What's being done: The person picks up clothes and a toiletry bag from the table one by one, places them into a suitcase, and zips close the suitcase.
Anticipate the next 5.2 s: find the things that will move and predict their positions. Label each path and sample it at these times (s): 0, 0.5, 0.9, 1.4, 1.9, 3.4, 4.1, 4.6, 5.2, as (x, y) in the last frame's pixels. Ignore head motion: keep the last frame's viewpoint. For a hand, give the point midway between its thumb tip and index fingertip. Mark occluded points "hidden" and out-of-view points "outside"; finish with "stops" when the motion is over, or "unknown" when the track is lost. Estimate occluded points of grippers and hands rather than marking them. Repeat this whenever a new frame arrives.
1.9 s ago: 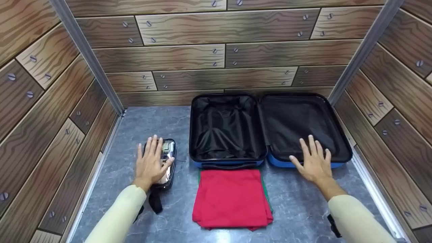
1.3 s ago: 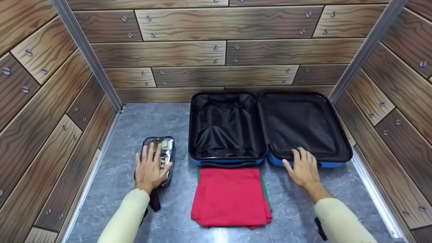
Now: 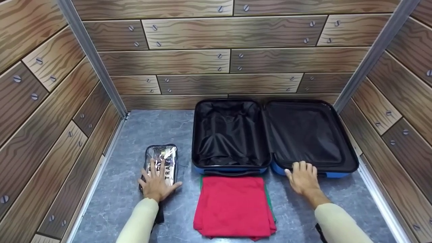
clear toiletry bag: (160, 169) (160, 168) (161, 168) (159, 166) (160, 160) (205, 147) (208, 148) (212, 149) (213, 145)
left hand: (180, 172) (180, 172) (178, 170) (178, 168) (178, 162) (220, 150) (224, 151) (228, 155) (228, 157)

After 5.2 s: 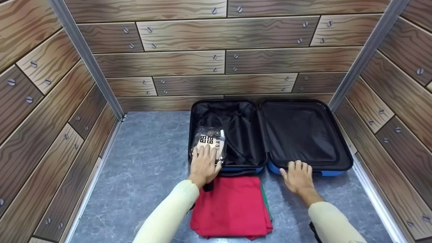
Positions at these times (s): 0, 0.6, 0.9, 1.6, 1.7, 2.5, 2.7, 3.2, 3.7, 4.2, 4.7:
clear toiletry bag: (209, 146) (205, 149) (207, 142) (214, 143) (211, 143) (210, 128) (206, 131) stops
left hand: (224, 157) (222, 152) (220, 153) (221, 167) (221, 167) (222, 157) (222, 155) (212, 164) (217, 176) (220, 181) (219, 182)
right hand: (290, 170) (290, 170) (290, 169) (290, 169) (290, 169) (290, 169) (290, 169) (289, 169) (267, 173) (252, 181) (251, 181)

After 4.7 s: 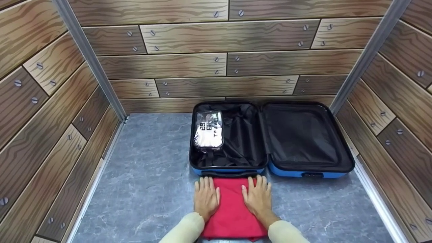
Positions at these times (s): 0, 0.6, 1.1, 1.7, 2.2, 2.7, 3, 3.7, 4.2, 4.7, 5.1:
folded red garment: (232, 207) (232, 208) (232, 199) (231, 165) (231, 149) (230, 144) (231, 143) (229, 140) (228, 145) (229, 143) (227, 141)
left hand: (220, 184) (221, 187) (221, 175) (217, 151) (216, 133) (216, 127) (217, 130) (215, 128) (213, 130) (215, 126) (210, 123)
right hand: (252, 183) (252, 184) (255, 176) (258, 150) (257, 133) (257, 127) (257, 130) stops

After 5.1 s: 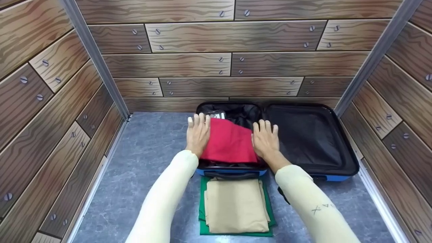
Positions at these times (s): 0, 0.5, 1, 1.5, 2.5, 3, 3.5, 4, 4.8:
folded beige garment: (236, 206) (236, 206) (236, 206) (234, 206) (236, 206) (237, 208) (236, 208) (237, 204) (232, 153)
left hand: (214, 124) (212, 150) (221, 180) (223, 186) (229, 190) (234, 191) (231, 186) (226, 181) (219, 138)
right hand: (258, 132) (255, 156) (253, 182) (252, 185) (252, 186) (248, 183) (250, 190) (255, 186) (250, 139)

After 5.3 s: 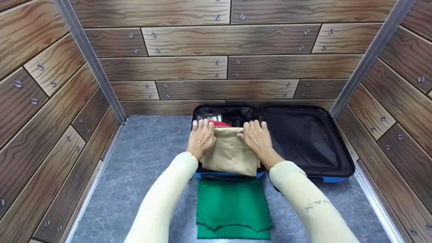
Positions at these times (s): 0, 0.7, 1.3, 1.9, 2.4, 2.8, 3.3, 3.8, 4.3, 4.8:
folded green garment: (233, 209) (233, 209) (233, 209) (233, 209) (233, 209) (231, 210) (231, 221) (232, 224) (232, 213) (233, 171)
left hand: (217, 132) (228, 164) (230, 170) (218, 171) (214, 179) (223, 206) (222, 219) (220, 195) (217, 189) (215, 157)
right hand: (248, 135) (250, 163) (254, 163) (259, 162) (258, 178) (251, 201) (252, 214) (255, 196) (260, 190) (262, 156)

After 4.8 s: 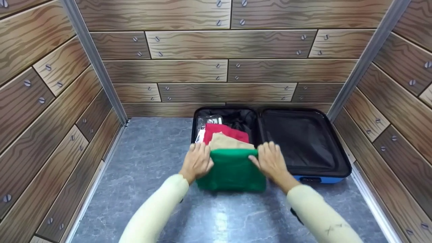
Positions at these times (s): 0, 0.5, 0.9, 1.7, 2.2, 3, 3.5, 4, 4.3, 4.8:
folded green garment: (232, 170) (233, 150) (232, 149) (229, 149) (226, 149) (226, 147) (228, 151) stops
blue suitcase with black lining: (263, 144) (263, 144) (263, 144) (263, 144) (263, 144) (263, 144) (263, 144) (263, 144) (264, 145) (266, 157)
left hand: (215, 157) (216, 134) (214, 131) (214, 132) (220, 156) (223, 159) (215, 157) (198, 162) (198, 167) (195, 182)
right hand: (261, 156) (265, 133) (262, 131) (258, 131) (252, 155) (250, 160) (265, 155) (280, 168) (280, 171) (283, 189)

